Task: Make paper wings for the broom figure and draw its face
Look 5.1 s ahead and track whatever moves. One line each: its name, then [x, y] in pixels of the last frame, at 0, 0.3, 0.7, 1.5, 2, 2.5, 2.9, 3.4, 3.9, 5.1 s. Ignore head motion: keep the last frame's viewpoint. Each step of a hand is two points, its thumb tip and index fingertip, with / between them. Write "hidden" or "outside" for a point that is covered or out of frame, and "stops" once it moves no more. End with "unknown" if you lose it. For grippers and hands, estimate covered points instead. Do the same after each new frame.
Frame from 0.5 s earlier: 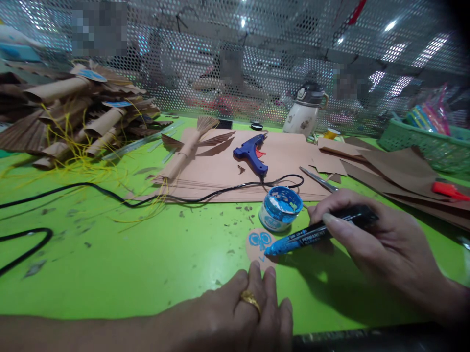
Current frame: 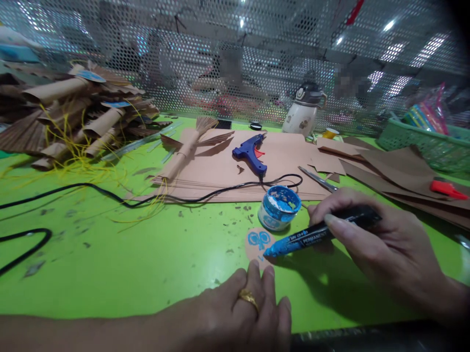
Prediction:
right hand: [327, 218]/[324, 227] [324, 221]/[325, 231] [325, 221]/[331, 235] [326, 222]/[332, 235] [325, 221]/[332, 236] [332, 217]/[334, 230] [329, 218]/[336, 234] stops

